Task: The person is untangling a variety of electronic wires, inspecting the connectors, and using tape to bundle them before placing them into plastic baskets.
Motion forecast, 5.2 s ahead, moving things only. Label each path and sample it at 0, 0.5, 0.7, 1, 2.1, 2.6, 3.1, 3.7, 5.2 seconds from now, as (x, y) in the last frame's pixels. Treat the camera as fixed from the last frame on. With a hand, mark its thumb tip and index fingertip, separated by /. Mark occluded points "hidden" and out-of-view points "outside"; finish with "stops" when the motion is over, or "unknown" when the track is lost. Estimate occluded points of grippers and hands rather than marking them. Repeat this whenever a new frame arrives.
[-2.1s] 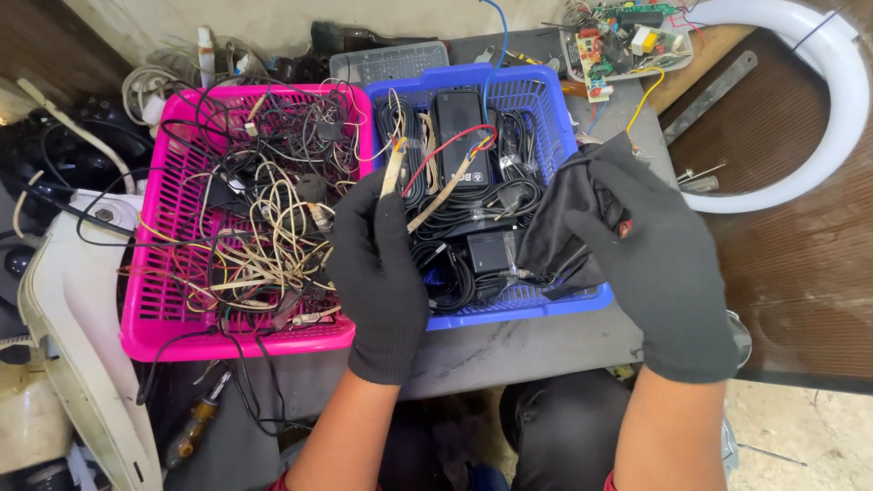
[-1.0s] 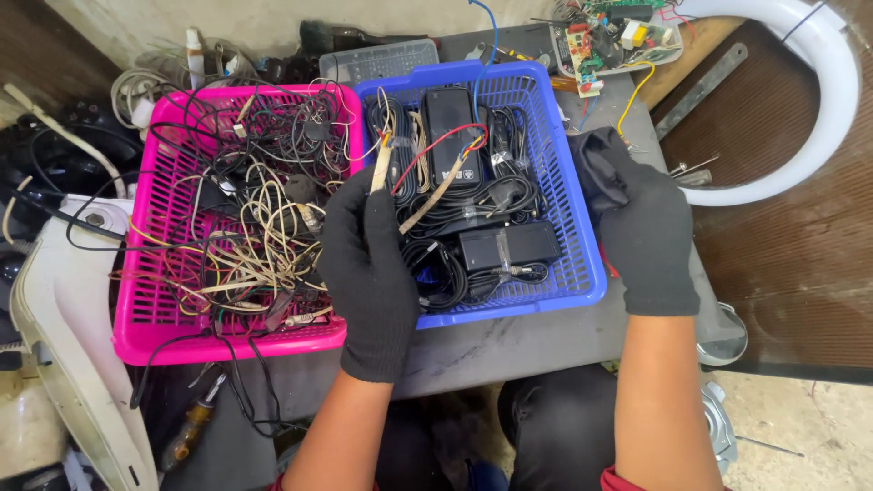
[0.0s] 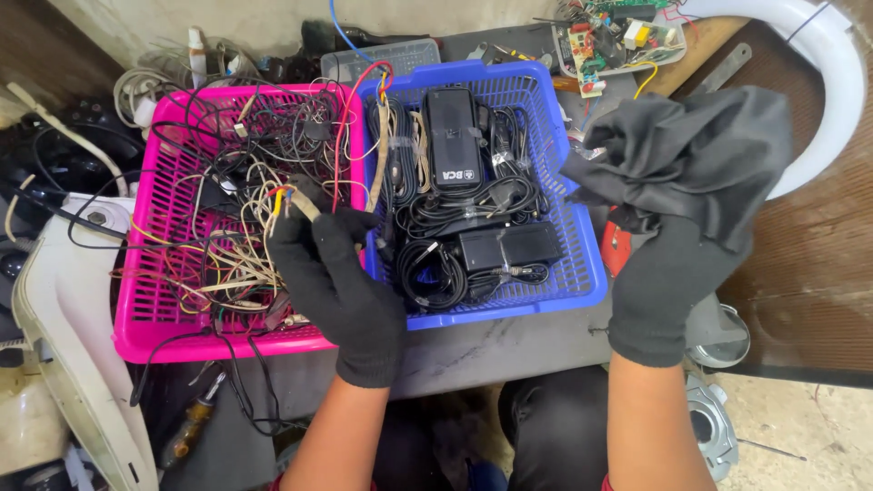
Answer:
black cloth: (689, 157) (512, 247) (515, 242) (583, 173) (377, 200) (367, 203) (380, 215) (456, 221) (464, 212)
beige cable with colored wire ends: (375, 191) (387, 180) (389, 180) (319, 204) (313, 125) (295, 121) (288, 136) (330, 170) (339, 168)
roll of clear tape: (585, 160) (585, 160) (585, 160) (585, 160) (585, 160) (578, 157) (646, 128) (646, 163) (539, 219)
white and blue tape scrap: hidden hidden hidden hidden hidden hidden (576, 168) (536, 219) (565, 169)
left hand: (318, 225)/(311, 197) (466, 214)/(466, 189) (468, 220)/(476, 191) (225, 216)/(232, 194) (309, 194)/(299, 182) (289, 200)/(276, 189) (295, 238)/(282, 232) (421, 196)/(423, 155) (486, 200)/(479, 178)
right hand: (676, 204)/(686, 176) (524, 239)/(504, 193) (547, 228)/(529, 193) (621, 190)/(606, 163) (620, 200)/(586, 161) (576, 187)/(558, 172) (665, 167)/(672, 144) (717, 198)/(667, 176) (561, 190)/(571, 174)

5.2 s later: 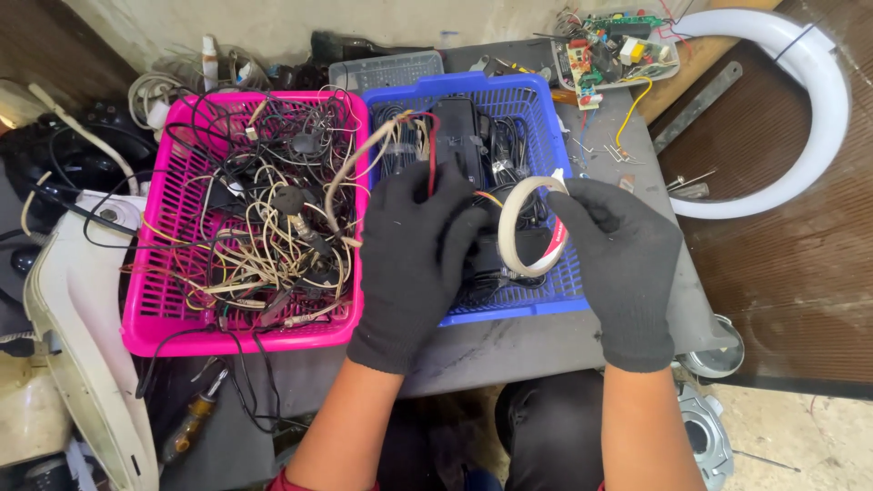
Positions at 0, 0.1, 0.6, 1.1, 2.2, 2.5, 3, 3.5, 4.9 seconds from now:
black cloth: (461, 218) (479, 235) (480, 230) (483, 238) (483, 254) (477, 243) (473, 256) (466, 265) (479, 234)
beige cable with colored wire ends: (341, 175) (364, 175) (365, 173) (361, 170) (361, 168) (351, 172) (350, 174) (359, 179) (369, 178)
roll of clear tape: (533, 226) (528, 224) (490, 233) (483, 229) (495, 198) (478, 197) (476, 184) (473, 202) (467, 241)
white and blue tape scrap: (558, 179) (558, 177) (664, 155) (783, 282) hidden hidden hidden hidden hidden
left hand: (482, 207)/(475, 186) (518, 252)/(494, 179) (461, 214)/(475, 209) (459, 212)/(474, 216) (452, 201)/(447, 168) (433, 196)/(433, 173) (481, 241)/(426, 155) (445, 213)/(441, 166) (454, 214)/(460, 179)
right hand: (555, 199)/(564, 183) (558, 199)/(562, 183) (663, 174)/(671, 159) (574, 198)/(568, 178) (502, 184)/(479, 158) (501, 190)/(506, 227) (496, 192)/(514, 228) (486, 191)/(477, 164) (457, 238)/(446, 258)

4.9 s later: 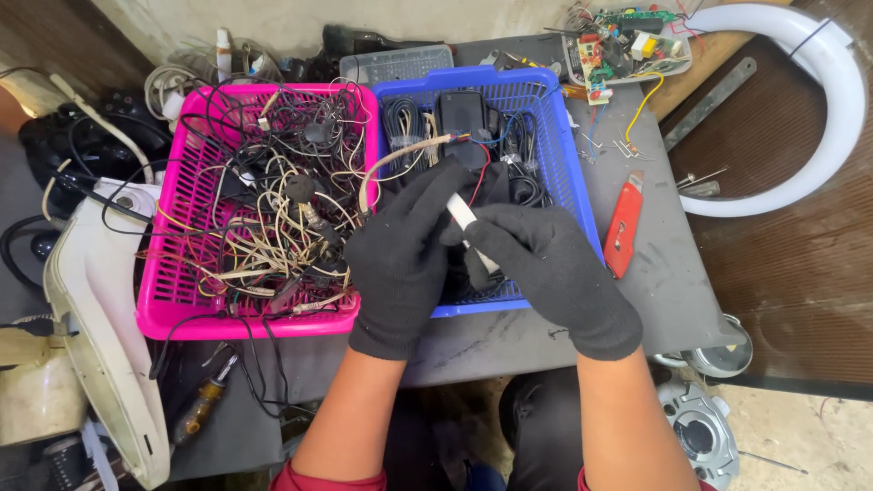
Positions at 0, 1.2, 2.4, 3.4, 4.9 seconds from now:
black cloth: (484, 225) (449, 256) (656, 122) (582, 167) (571, 175)
beige cable with colored wire ends: (377, 168) (388, 158) (765, 75) (627, 139) (591, 140)
roll of clear tape: (472, 232) (444, 210) (757, 138) (633, 164) (615, 178)
coiled black cable: hidden hidden (479, 256) (451, 227) (508, 139)
left hand: (459, 205)/(466, 170) (372, 203)/(378, 175) (506, 268)/(493, 223) (421, 200)/(441, 194) (507, 181)/(547, 138)
right hand: (462, 228)/(451, 248) (455, 270)/(428, 194) (689, 135)/(696, 124) (597, 171)/(615, 172) (596, 177)/(601, 196)

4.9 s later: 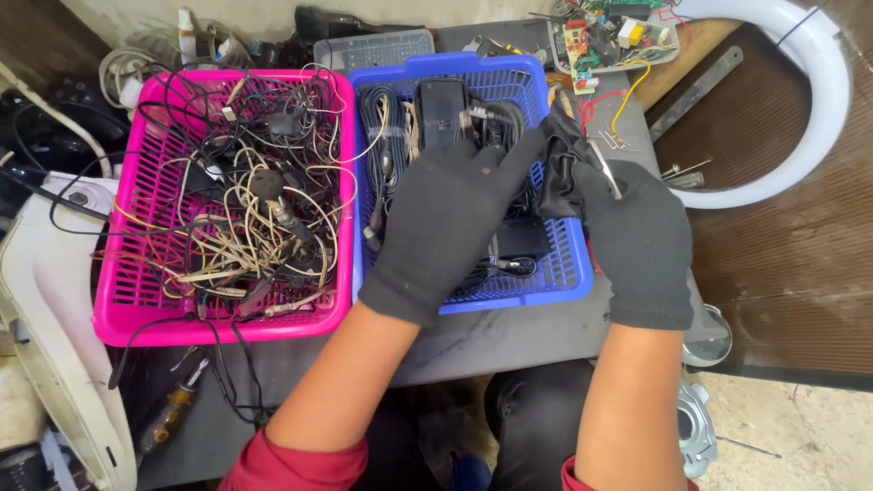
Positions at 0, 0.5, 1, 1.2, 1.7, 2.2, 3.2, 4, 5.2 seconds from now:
black cloth: (559, 166) (566, 167) (588, 163) (606, 160) (680, 179) (604, 211) (591, 200) (585, 192) (594, 223)
beige cable with colored wire ends: (580, 130) (585, 126) (639, 119) (682, 93) (824, 164) (598, 159) (585, 154) (413, 97) (364, 100)
roll of clear tape: (604, 169) (609, 169) (647, 146) (691, 134) (818, 51) (620, 181) (627, 177) (499, 176) (447, 199)
coiled black cable: (494, 130) (521, 118) (512, 124) (512, 122) (509, 119) (503, 129) stops
left hand: (494, 174)/(535, 129) (529, 140)/(543, 136) (507, 166)/(511, 154) (502, 172)/(511, 163) (509, 162)/(524, 152) (592, 249)/(597, 227) (622, 259)/(611, 223) (604, 281)/(588, 258) (392, 141)/(435, 133)
right hand: (585, 169)/(590, 188) (607, 161)/(623, 176) (620, 155)/(642, 162) (675, 143)/(671, 177) (806, 145)/(831, 127) (610, 201)/(617, 197) (624, 202)/(631, 198) (514, 208)/(504, 201) (486, 234)/(463, 230)

